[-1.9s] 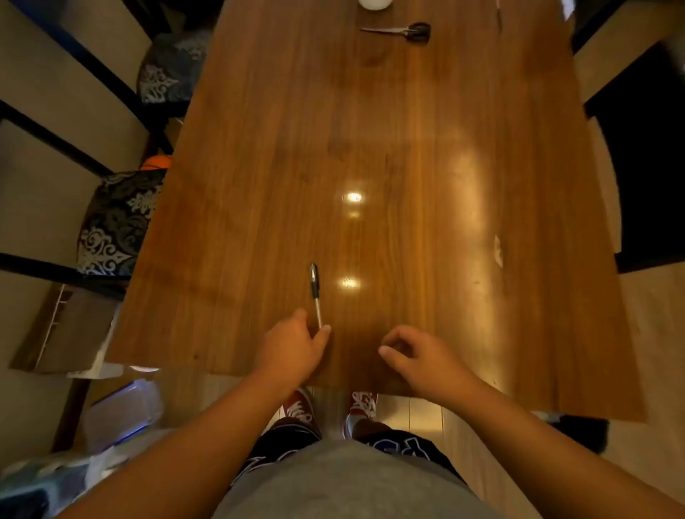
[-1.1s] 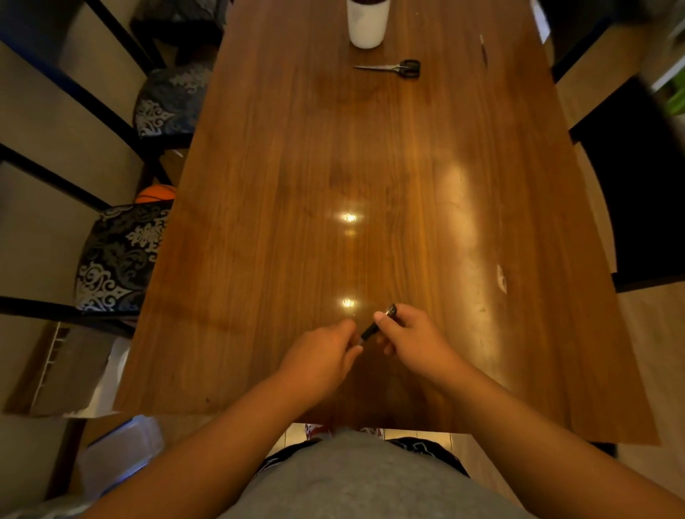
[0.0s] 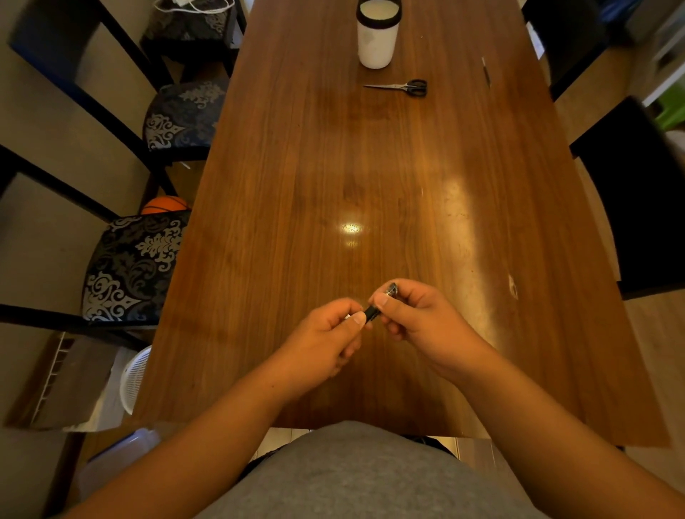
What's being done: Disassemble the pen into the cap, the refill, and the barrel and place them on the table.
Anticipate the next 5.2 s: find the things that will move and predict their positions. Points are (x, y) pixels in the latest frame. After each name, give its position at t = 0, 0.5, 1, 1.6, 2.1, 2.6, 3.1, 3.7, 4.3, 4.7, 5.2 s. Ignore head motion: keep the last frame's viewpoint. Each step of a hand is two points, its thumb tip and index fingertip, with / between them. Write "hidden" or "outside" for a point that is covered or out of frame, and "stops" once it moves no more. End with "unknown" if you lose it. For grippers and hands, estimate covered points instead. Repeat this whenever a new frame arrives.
clear pen barrel with black grip: (367, 316) (359, 322) (311, 324) (311, 344) (356, 360) (364, 366) (356, 359) (358, 348) (357, 346) (355, 348) (333, 351)
black pen cap with clip: (389, 293) (438, 269) (424, 316) (418, 335) hidden hidden hidden hidden hidden hidden hidden
small silver pen tip cone: hidden (377, 308) (322, 308) (323, 327) (375, 347) (383, 358) (371, 350) (375, 342) (380, 335) (395, 322) (393, 327)
pale empty pen refill: hidden hidden hidden hidden hidden hidden hidden hidden hidden (381, 332) (353, 335)
left hand: (364, 314)/(370, 331) (357, 325)/(360, 336) (310, 327)/(316, 337) (308, 349)/(317, 351) (356, 366)/(359, 361) (362, 370)/(369, 367) (350, 360)/(362, 367) (353, 350)/(361, 355) (356, 352)/(362, 349) (352, 353)/(358, 352) (330, 356)/(336, 357)
right hand: (374, 298)/(371, 307) (423, 265)/(420, 274) (411, 322)/(421, 322) (407, 341)/(425, 340) (376, 350)/(377, 358) (379, 348)/(386, 368) (371, 347)/(371, 354) (374, 336)/(378, 346) (377, 339)/(374, 341) (391, 325)/(386, 324) (395, 334)/(395, 336)

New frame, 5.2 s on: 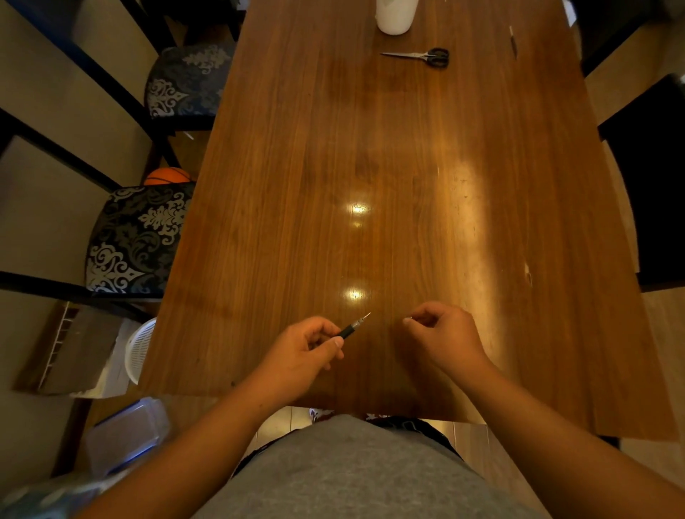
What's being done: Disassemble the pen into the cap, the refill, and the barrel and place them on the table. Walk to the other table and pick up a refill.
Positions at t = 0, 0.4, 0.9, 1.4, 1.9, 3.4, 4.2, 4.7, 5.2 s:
clear pen barrel with black grip: (344, 334) (328, 339) (337, 339) (372, 346) (360, 330) (301, 337) (341, 315) (349, 304) (349, 310)
pale empty pen refill: (364, 318) (347, 321) (357, 321) (395, 328) (384, 309) (379, 312) stops
left hand: (339, 338)/(346, 339) (325, 343)/(330, 344) (333, 343)/(340, 340) (367, 351)/(374, 350) (354, 337)/(362, 335) (294, 344)/(299, 349) (344, 312)/(340, 318) (353, 300)/(346, 307) (353, 350)/(347, 360)
right hand: (406, 318)/(406, 320) (401, 319)/(405, 319) (396, 341)/(399, 337) (388, 343)/(382, 338) (375, 318)/(374, 316) (381, 294)/(381, 292) (438, 358)/(468, 318) (438, 358)/(467, 320) (449, 362)/(468, 338)

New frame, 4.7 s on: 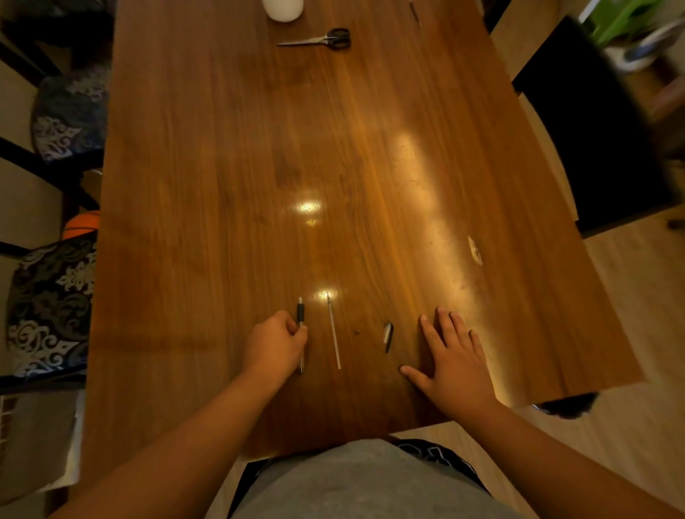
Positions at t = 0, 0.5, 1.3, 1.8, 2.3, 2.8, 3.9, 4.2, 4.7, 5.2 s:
left hand: (303, 325)/(296, 335) (311, 384)/(307, 395) (355, 513)/(344, 510) outside (622, 504)/(612, 507) outside outside outside outside (624, 69)/(626, 78)
right hand: (404, 364)/(425, 314) (414, 367)/(429, 334) outside outside outside outside outside outside outside outside

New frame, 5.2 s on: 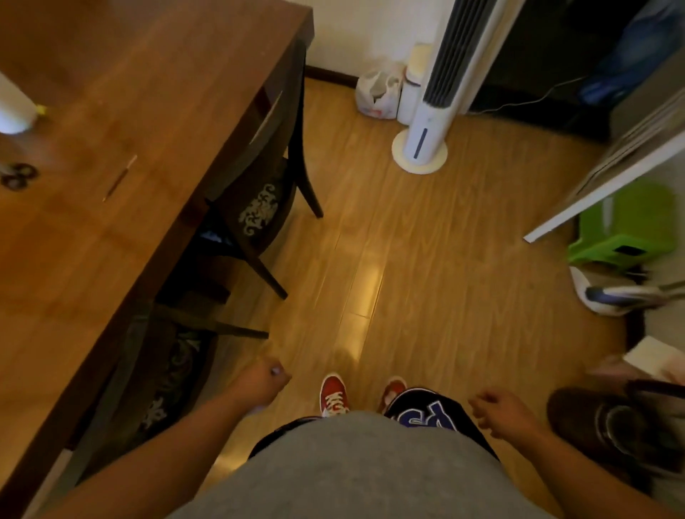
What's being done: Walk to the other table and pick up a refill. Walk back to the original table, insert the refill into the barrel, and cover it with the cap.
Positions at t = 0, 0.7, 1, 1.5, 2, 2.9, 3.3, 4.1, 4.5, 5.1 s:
pen refill with dark ink: (120, 179) (120, 179) (120, 179) (120, 179) (115, 179) (128, 159) (181, 151) (194, 218) (240, 403) outside
left hand: (290, 373)/(283, 386) (299, 282)/(301, 292) (255, 221)/(255, 223) (160, 188)/(147, 193) (154, 175)/(114, 204) (155, 179)/(112, 202) (179, 209)/(148, 218) (354, 294)/(363, 294) (432, 353)/(442, 346) outside
right hand: (474, 403)/(477, 415) (409, 190)/(411, 193) (300, 118)/(300, 122) (172, 107)/(174, 114) (112, 171)/(102, 170) (120, 149)/(116, 159) (179, 142)/(177, 151) (187, 214)/(195, 222) (240, 415)/(254, 418) outside

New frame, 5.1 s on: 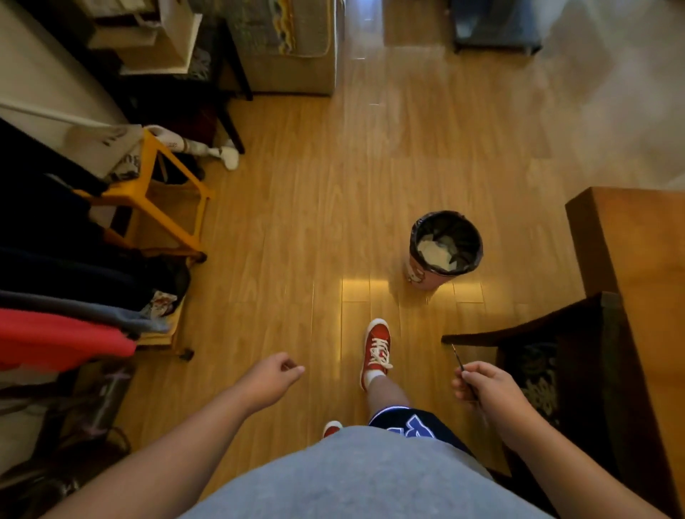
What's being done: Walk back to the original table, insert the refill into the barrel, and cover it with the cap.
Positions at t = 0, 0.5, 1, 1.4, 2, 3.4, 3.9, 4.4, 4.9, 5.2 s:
pen refill with dark ink: (467, 378) (421, 194) (398, 106) (457, 102) (525, 17) outside outside outside outside outside
left hand: (304, 367)/(298, 373) (285, 281)/(278, 287) (270, 163)/(264, 170) (357, 71)/(352, 74) (401, 24)/(395, 26) (674, 42)/(671, 37) outside outside outside outside
right hand: (465, 373)/(453, 377) (424, 198)/(417, 200) (400, 111)/(393, 114) (457, 110)/(450, 109) (523, 25)/(518, 22) outside outside outside outside outside

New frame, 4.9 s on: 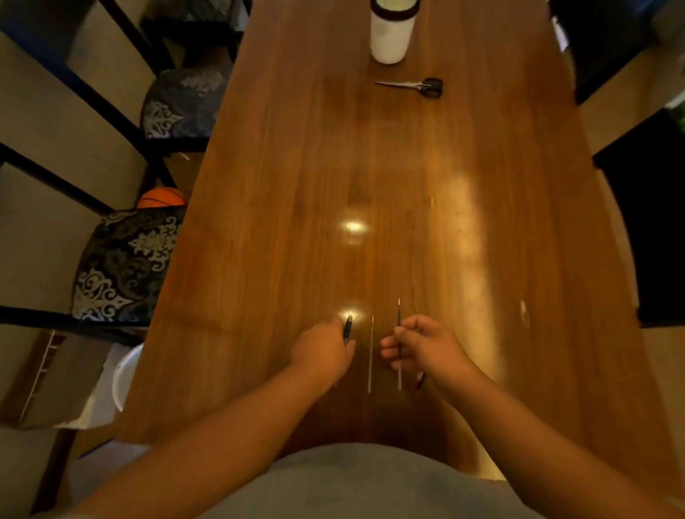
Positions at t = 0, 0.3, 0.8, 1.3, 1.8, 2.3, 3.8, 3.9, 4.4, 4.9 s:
clear pen barrel with black grip: (347, 335) (342, 335) (348, 334) (362, 351) (370, 362) (368, 357) (321, 362) (322, 362) (356, 357) (369, 363)
small silver pen tip cone: (392, 361) (392, 361) (392, 361) (392, 361) (392, 361) (392, 361) hidden hidden (398, 322) (395, 342)
pen refill with dark ink: (399, 344) (402, 332) (410, 333) (446, 287) (450, 303) (402, 329) (336, 341) (337, 341) (380, 334) hidden
left hand: (352, 337)/(340, 330) (342, 338)/(335, 337) (338, 344)/(347, 345) (349, 364)/(361, 366) (354, 379)/(370, 377) (354, 373)/(370, 374) (310, 374)/(316, 370) (313, 374)/(317, 370) (345, 370)/(351, 365) (355, 376)/(364, 374)
right hand: (396, 328)/(394, 332) (401, 314)/(395, 322) (420, 319)/(421, 320) (463, 271)/(462, 272) (471, 286)/(468, 286) (408, 321)/(416, 299) (391, 357)/(391, 357) (390, 357)/(390, 357) (394, 328)/(391, 325) (392, 352)/(386, 345)

